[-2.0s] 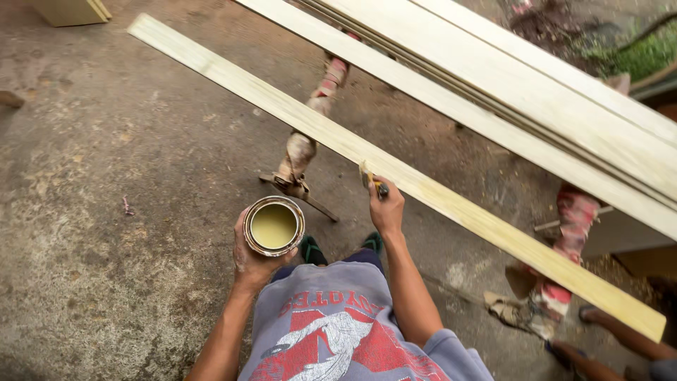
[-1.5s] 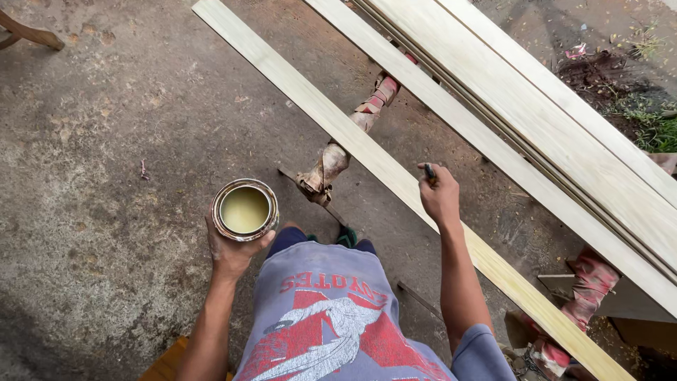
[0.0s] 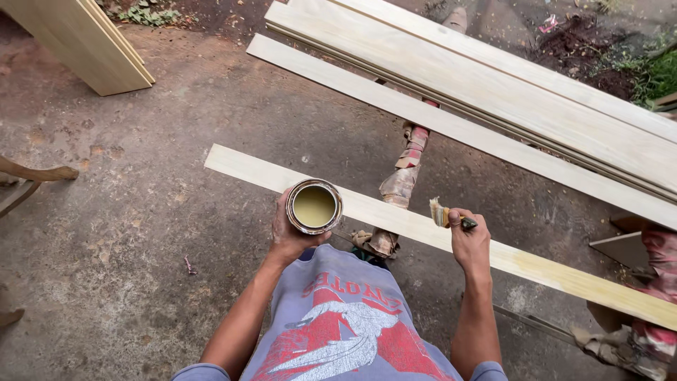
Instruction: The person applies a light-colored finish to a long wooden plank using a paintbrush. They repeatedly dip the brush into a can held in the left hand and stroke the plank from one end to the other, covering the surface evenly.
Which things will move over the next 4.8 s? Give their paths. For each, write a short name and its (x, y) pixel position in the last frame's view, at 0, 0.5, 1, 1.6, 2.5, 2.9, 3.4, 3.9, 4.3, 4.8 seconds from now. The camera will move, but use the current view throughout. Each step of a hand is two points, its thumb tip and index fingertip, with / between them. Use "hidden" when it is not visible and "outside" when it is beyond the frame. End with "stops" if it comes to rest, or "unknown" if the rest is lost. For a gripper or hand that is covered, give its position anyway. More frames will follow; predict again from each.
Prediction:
open metal can of finish: (314, 206) (362, 211) (379, 213) (384, 228) (385, 233) (337, 200) (275, 161) (261, 148) (263, 150) (263, 161)
yellow-handled paintbrush: (451, 217) (463, 228) (499, 296) (416, 236) (421, 240) (406, 238) (391, 238) (303, 199) (368, 218) (413, 220)
left hand: (329, 235)/(294, 187) (365, 239)/(353, 185) (371, 243)/(380, 185) (373, 254)/(382, 196) (374, 257)/(383, 198) (335, 229)/(328, 171) (285, 193)/(266, 134) (272, 181)/(254, 121) (277, 184)/(255, 125) (279, 199)/(251, 144)
right hand: (451, 211)/(454, 210) (462, 227)/(468, 221) (511, 298)/(511, 295) (413, 230)/(418, 229) (420, 232)/(423, 233) (411, 237)/(411, 236) (391, 239)/(394, 239) (302, 199)/(308, 196) (369, 217)/(373, 217) (418, 223)/(421, 223)

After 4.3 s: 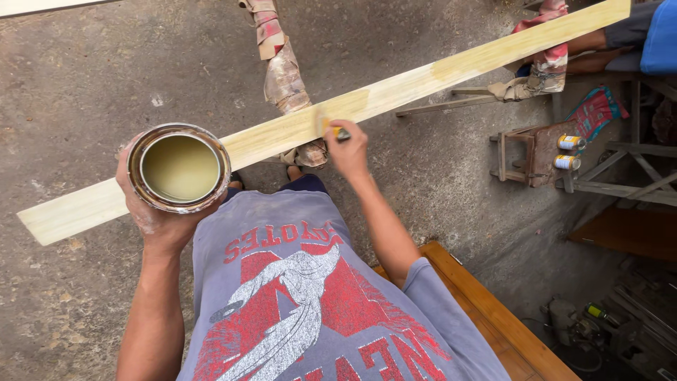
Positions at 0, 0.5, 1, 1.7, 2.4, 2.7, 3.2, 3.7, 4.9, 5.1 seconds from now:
open metal can of finish: (179, 168) (191, 178) (223, 193) (249, 186) (276, 176) (280, 173) (289, 174) (290, 183) (290, 194) (303, 187)
yellow-handled paintbrush: (332, 129) (373, 96) (387, 107) (393, 101) (504, 78) (430, 93) (417, 96) (478, 83) (384, 116) (465, 95)
left hand: (231, 188)/(138, 149) (245, 200)/(157, 173) (271, 208)/(194, 191) (294, 201)/(219, 180) (316, 193)/(254, 177) (321, 194)/(261, 176) (330, 193)/(272, 170) (332, 196)/(260, 180) (331, 205)/(260, 192) (343, 199)/(276, 186)
right hand: (333, 129)/(336, 124) (381, 97)/(382, 95) (388, 108)/(389, 105) (395, 100)/(397, 99) (510, 69)/(508, 72) (432, 98)/(432, 96) (410, 99)/(414, 88) (477, 80)/(481, 76) (384, 118)/(383, 110) (469, 98)/(470, 92)

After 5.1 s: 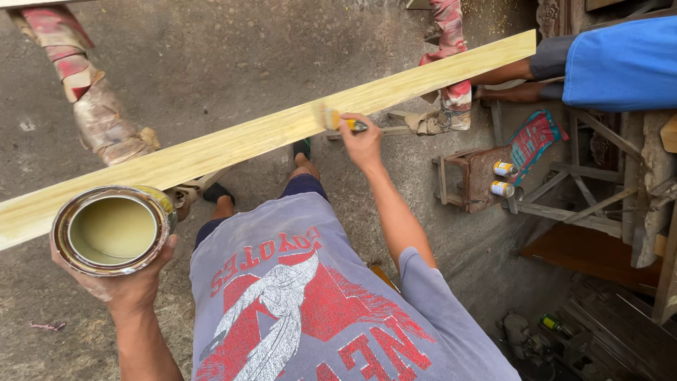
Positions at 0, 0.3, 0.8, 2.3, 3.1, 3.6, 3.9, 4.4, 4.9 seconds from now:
open metal can of finish: (113, 230) (134, 212) (188, 197) (106, 348) (77, 360) (39, 365) outside outside outside
yellow-handled paintbrush: (340, 121) (407, 120) (467, 83) outside outside (19, 313) (98, 226) (113, 229) (101, 266)
left hand: (174, 239)/(70, 232) (195, 218)/(101, 214) (240, 211)/(158, 204) (155, 322)/outside (128, 334)/outside (103, 338)/outside (55, 354)/outside outside outside
right hand: (343, 123)/(345, 118) (403, 123)/(405, 119) (466, 80)/(468, 79) outside outside (4, 312)/(6, 301) (94, 217)/(96, 206) (115, 232)/(122, 222) (101, 271)/(105, 259)

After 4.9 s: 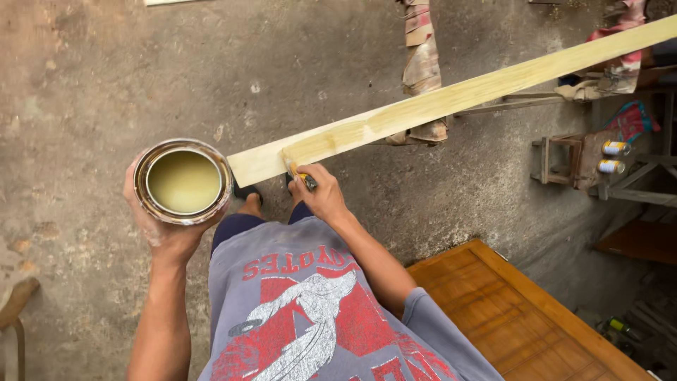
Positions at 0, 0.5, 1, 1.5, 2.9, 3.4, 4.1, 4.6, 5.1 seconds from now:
open metal can of finish: (183, 181) (190, 172) (162, 179) (141, 184) (126, 188) (131, 181) (83, 190) (83, 195) (89, 190)
yellow-handled paintbrush: (299, 174) (345, 139) (367, 111) (290, 147) (308, 157) (304, 151) (234, 138) (236, 144) (236, 137)
left hand: (231, 199)/(137, 165) (240, 195)/(146, 169) (222, 202)/(138, 168) (201, 203)/(92, 177) (180, 207)/(69, 176) (183, 200)/(72, 163) (150, 207)/(31, 187) (157, 209)/(23, 193) (161, 210)/(36, 190)
right hand: (300, 178)/(302, 168) (353, 138)/(354, 132) (379, 105)/(381, 101) (289, 150)/(292, 146) (306, 157)/(307, 153) (299, 150)/(304, 146) (210, 152)/(212, 149) (209, 150)/(212, 147) (222, 159)/(224, 156)

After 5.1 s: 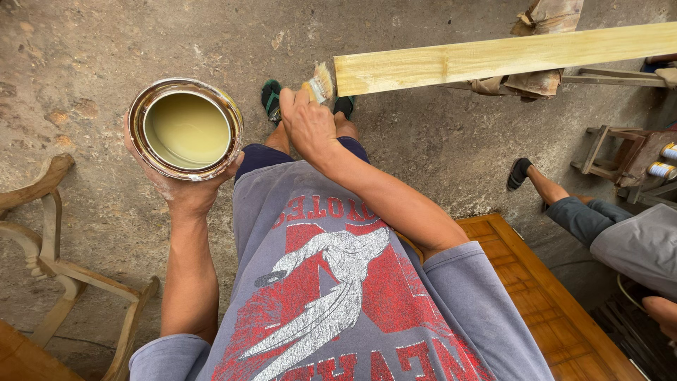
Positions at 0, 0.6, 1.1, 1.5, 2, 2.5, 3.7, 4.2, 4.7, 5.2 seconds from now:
open metal can of finish: (185, 129) (205, 124) (238, 123) (266, 129) (360, 125) (373, 133) (358, 107) (368, 106) (359, 105) (339, 105)
yellow-handled paintbrush: (314, 90) (418, 101) (439, 98) (381, 85) (486, 147) (420, 130) (450, 121) (464, 112) (478, 105) (515, 96)
left hand: (247, 160)/(139, 122) (257, 155)/(160, 108) (281, 157)/(197, 103) (304, 163)/(227, 107) (363, 156)/(343, 89) (369, 156)/(363, 95) (373, 140)/(344, 75) (388, 143)/(352, 85) (379, 148)/(343, 90) (365, 148)/(318, 93)
right hand: (297, 112)/(299, 109) (420, 99)/(423, 96) (441, 98)/(444, 96) (379, 97)/(384, 87) (493, 144)/(491, 140) (416, 122)/(420, 122) (460, 123)/(456, 118) (467, 118)/(469, 114) (486, 110)/(487, 106) (523, 97)/(523, 96)

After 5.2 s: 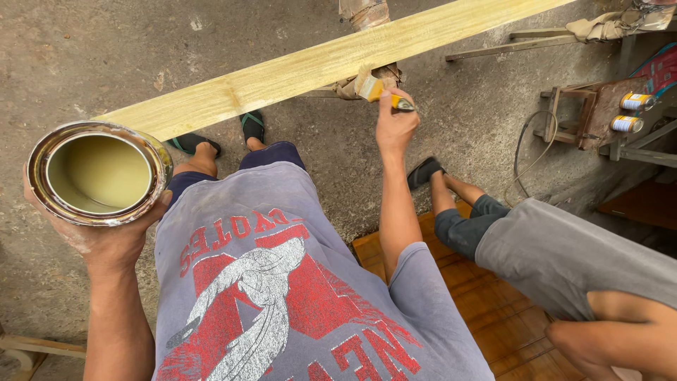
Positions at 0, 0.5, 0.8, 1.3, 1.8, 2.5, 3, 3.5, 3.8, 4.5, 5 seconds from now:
open metal can of finish: (99, 174) (65, 204) (52, 204) (18, 203) (26, 205) (119, 163) (298, 90) (407, 15) outside (532, 7) (577, 32)
yellow-handled paintbrush: (383, 93) (263, 123) (262, 115) (241, 116) (220, 112) (358, 76) (521, 13) (504, 9) (521, 4) (627, 31) outside
left hand: (168, 204)/(50, 172) (140, 218)/(4, 209) (125, 214)/outside (98, 214)/outside (101, 220)/outside (180, 189)/(78, 158) (339, 128)/(283, 65) (423, 61)/outside (462, 40)/outside (533, 54)/outside (586, 74)/(562, 19)
right hand: (388, 93)/(392, 91) (266, 127)/(269, 121) (259, 114)/(264, 110) (246, 116)/(249, 110) (219, 123)/(224, 116) (364, 74)/(367, 73) (528, 11)/(529, 11) (500, 12)/(502, 6) (523, 8)/(525, 2) (628, 31)/(632, 28) outside

